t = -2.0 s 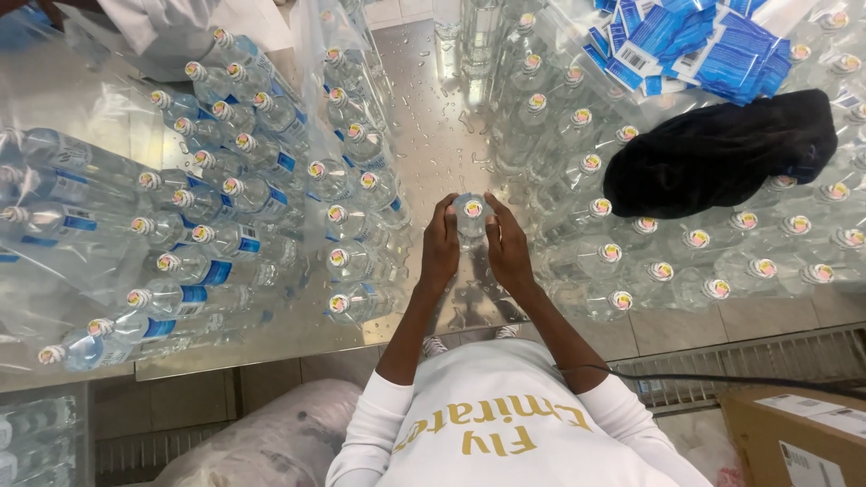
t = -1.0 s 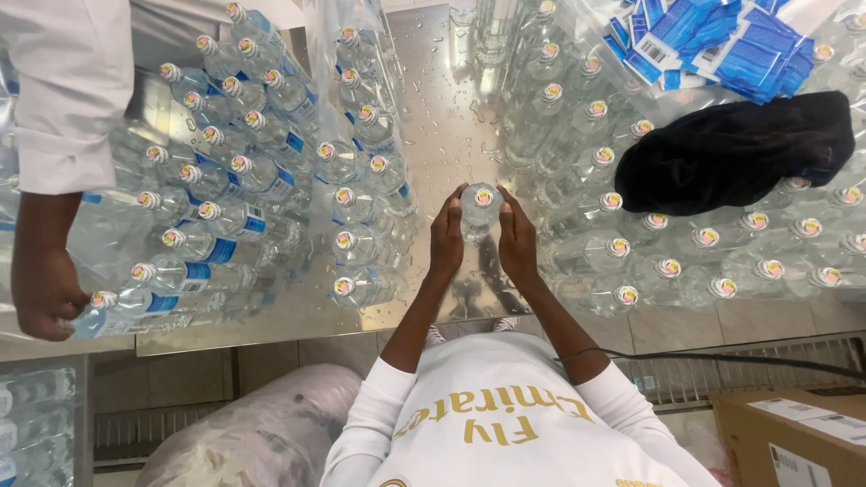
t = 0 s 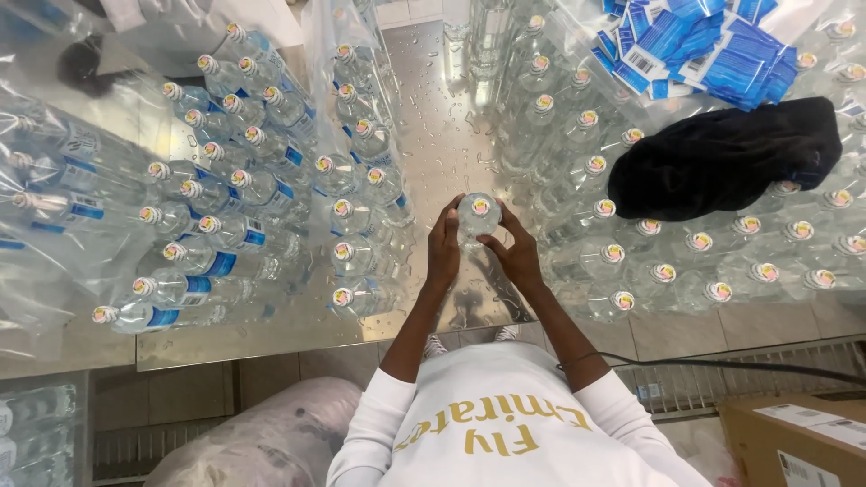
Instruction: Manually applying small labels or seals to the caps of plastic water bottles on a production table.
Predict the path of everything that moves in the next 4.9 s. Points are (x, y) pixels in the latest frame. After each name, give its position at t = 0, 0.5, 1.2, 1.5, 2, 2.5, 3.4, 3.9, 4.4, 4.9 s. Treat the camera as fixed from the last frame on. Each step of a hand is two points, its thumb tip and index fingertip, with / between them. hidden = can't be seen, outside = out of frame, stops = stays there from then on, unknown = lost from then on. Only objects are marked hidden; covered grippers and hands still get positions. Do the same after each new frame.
clear plastic water bottle: (478, 218) (476, 220) (477, 221) (476, 221) (479, 220) (470, 203) (388, 43) stops
clear plastic water bottle: (455, 34) (455, 34) (455, 34) (455, 34) (455, 34) (455, 34) outside (428, 23) (461, 175) (468, 191)
left hand: (452, 210)/(461, 194) (452, 206)/(464, 194) (459, 194)/(475, 192) (450, 196)/(464, 191) (453, 219)/(457, 213) (437, 220)/(437, 218) (421, 332)/(427, 330) (433, 327)/(437, 326) (468, 326)/(473, 321) (478, 318)/(484, 316)
right hand: (476, 237)/(500, 199) (479, 237)/(499, 204) (500, 223)/(501, 220) (501, 224)/(501, 219) (471, 245)/(499, 212) (455, 225)/(485, 195) outside (429, 1)/outside (460, 177)/(461, 163) (623, 83)/(617, 69)

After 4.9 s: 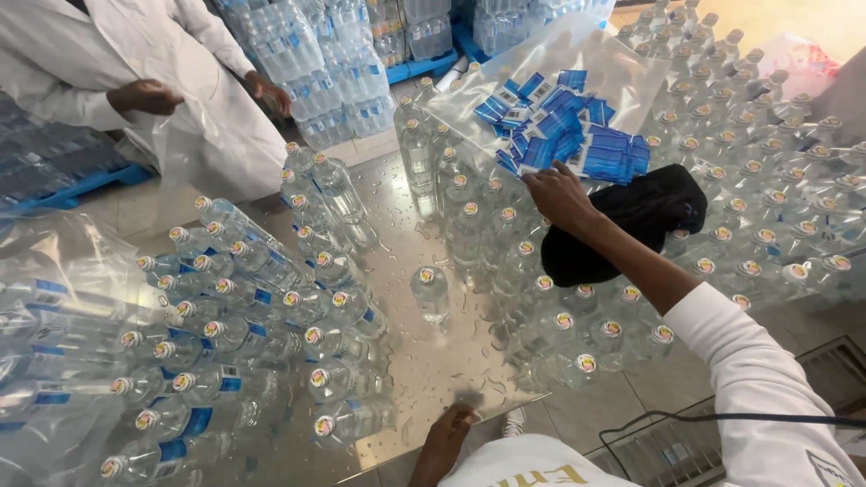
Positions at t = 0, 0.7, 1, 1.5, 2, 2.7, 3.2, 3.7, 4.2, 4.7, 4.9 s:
clear plastic water bottle: (430, 292) (430, 292) (430, 292) (430, 292) (430, 292) (430, 292) (430, 292) (430, 292) (430, 299) (437, 305) (443, 328)
blue and white label sleeve: hidden (442, 330) (431, 349) (444, 361) (449, 346) (439, 332) (418, 281) (419, 286) (428, 289) (437, 291) (442, 314)
left hand: (471, 418)/(476, 415) (439, 325)/(435, 318) (415, 329)/(434, 351) (426, 331)/(434, 364) (456, 354)/(436, 336) (439, 323)/(427, 301) (398, 285)/(392, 266) (399, 275)/(400, 262) (413, 285)/(421, 272) (424, 292)/(426, 277) (424, 315)/(432, 298)
right hand: (532, 186)/(524, 176) (467, 313)/(461, 311) (442, 340)/(450, 336) (439, 350)/(445, 337) (458, 346)/(460, 328) (457, 346)/(462, 340) (434, 296)/(426, 286) (431, 300)/(435, 291) (425, 309)/(425, 276) (429, 329)/(443, 279) (434, 353)/(450, 293)

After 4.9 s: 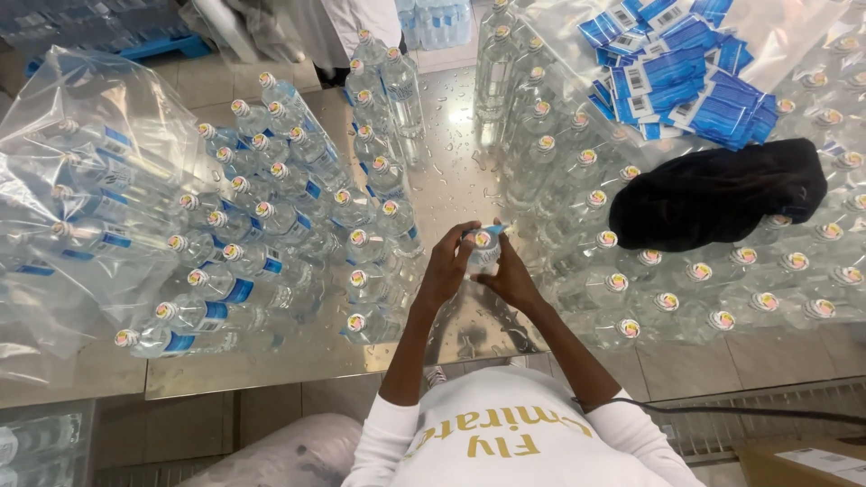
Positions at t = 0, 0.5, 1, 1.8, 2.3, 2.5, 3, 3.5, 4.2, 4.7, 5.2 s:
clear plastic water bottle: (483, 253) (483, 253) (482, 253) (482, 254) (482, 255) (484, 256) (483, 255) (485, 255) (483, 255) (483, 259) (453, 174)
blue and white label sleeve: (486, 239) (484, 237) (481, 246) (480, 245) (480, 253) (483, 256) (482, 255) hidden hidden hidden (436, 176)
left hand: (469, 235)/(480, 221) (466, 245)/(474, 224) (496, 263)/(467, 220) (463, 251)/(464, 232) (460, 250)/(463, 230) (461, 250)/(465, 230) (461, 253)/(467, 231) (458, 251)/(467, 231) (453, 256)/(460, 245) (456, 259)/(460, 257) (454, 282)/(446, 265)
right hand: (468, 276)/(497, 221) (494, 238)/(495, 215) (498, 245)/(502, 236) (496, 242)/(486, 231) (500, 244)/(490, 227) (505, 245)/(492, 231) (497, 259)/(498, 235) (504, 265)/(507, 236) (481, 279)/(515, 235) (467, 283)/(500, 245) (436, 203)/(466, 171)

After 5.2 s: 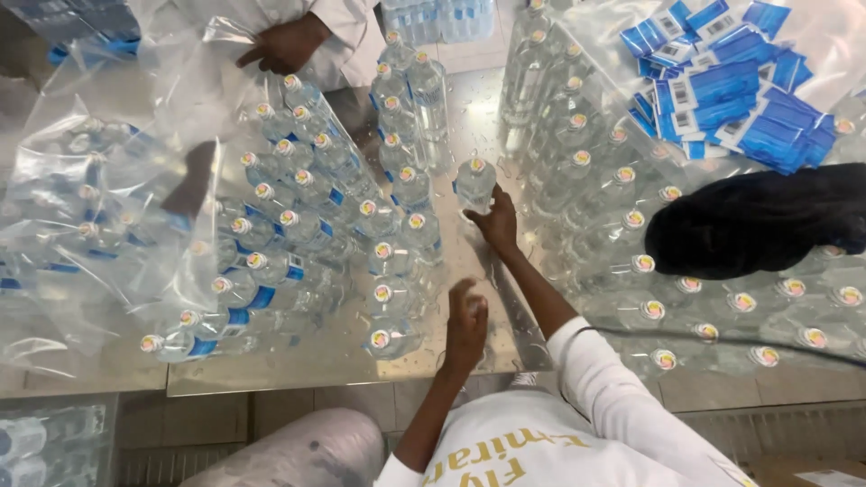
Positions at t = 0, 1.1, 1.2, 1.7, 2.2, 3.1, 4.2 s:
clear plastic water bottle: (475, 185) (432, 125) stops
clear plastic water bottle: (524, 81) (497, 191) (506, 217) (531, 282) stops
blue and white label sleeve: hidden hidden hidden hidden hidden (683, 103) (494, 310)
left hand: (476, 300)/(467, 282) (483, 354)/(491, 348) (490, 354)/(499, 349) (517, 357)/(524, 353) (506, 362)/(510, 355) (504, 362)/(510, 355) (477, 281)/(498, 319)
right hand: (457, 214)/(488, 182) (511, 162)/(505, 146) (511, 199)/(507, 187) (542, 251)/(536, 219) (662, 126)/(654, 111) (673, 98)/(677, 100) (478, 332)/(495, 343)

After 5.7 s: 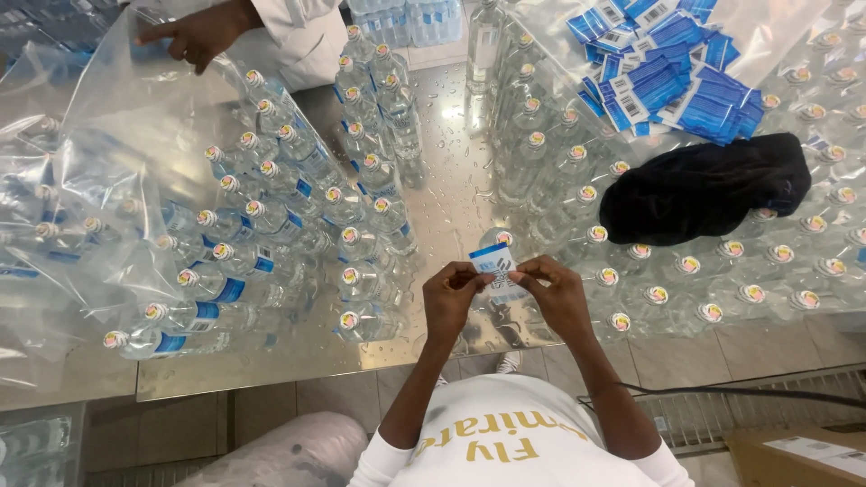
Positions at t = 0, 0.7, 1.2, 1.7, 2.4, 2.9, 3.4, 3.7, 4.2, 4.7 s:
clear plastic water bottle: (499, 249) (499, 249) (499, 249) (490, 255) (496, 256) (471, 254) stops
blue and white label sleeve: (495, 269) (509, 271) (516, 244) (488, 240) (500, 253) (470, 247) (469, 246) (470, 243) (467, 242) hidden
left hand: (495, 276)/(480, 273) (483, 266)/(475, 268) (489, 224)/(497, 214) (495, 227)/(498, 218) (483, 235)/(489, 226) (452, 241)/(453, 224) (454, 243)/(457, 223) (450, 244)/(457, 226) (447, 247)/(454, 229) (443, 248)/(451, 232)
right hand: (511, 277)/(515, 271) (536, 277)/(541, 273) (522, 289)/(521, 281) (492, 262)/(487, 251) (485, 278)/(518, 230) (504, 246)/(498, 225) (488, 244)/(481, 228) (488, 245)/(484, 230) (489, 256)/(483, 234) (490, 263)/(489, 237)

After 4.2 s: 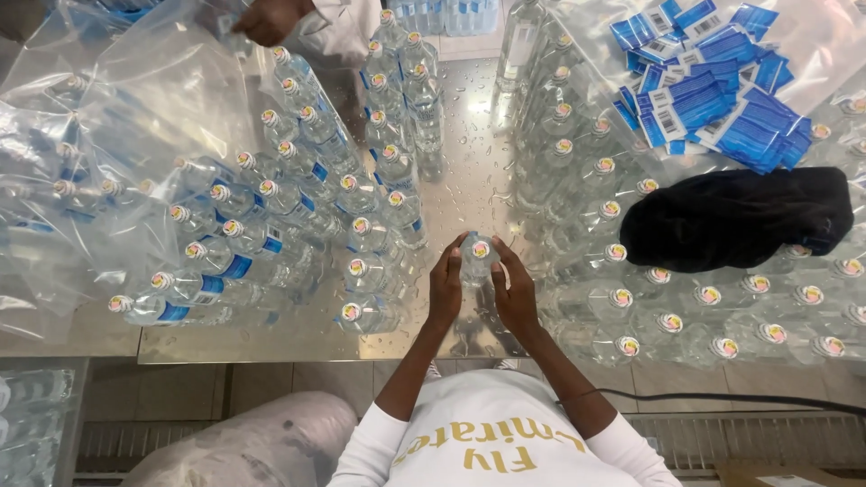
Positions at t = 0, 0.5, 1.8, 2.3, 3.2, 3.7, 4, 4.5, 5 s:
clear plastic water bottle: (425, 101) (425, 101) (425, 101) (425, 101) (425, 101) (425, 101) (425, 101) (425, 101) (461, 113)
clear plastic water bottle: (478, 258) (479, 260) (478, 262) (470, 249) (421, 135) stops
clear plastic water bottle: (545, 176) (545, 176) (545, 176) (545, 176) (545, 176) (522, 195) (504, 241) stops
left hand: (456, 251)/(465, 232) (452, 251)/(462, 234) (444, 254)/(455, 247) (444, 245)/(446, 243) (441, 316)/(445, 310) (459, 319)/(466, 315) (476, 306)/(483, 300) (462, 324)/(469, 315) (426, 291)/(435, 285)
right hand: (497, 264)/(494, 241) (498, 271)/(500, 244) (464, 286)/(498, 248) (456, 271)/(489, 245) (546, 158)/(559, 146) (528, 185)/(538, 181) (506, 233)/(509, 222) (415, 76)/(423, 57) (458, 78)/(471, 74)

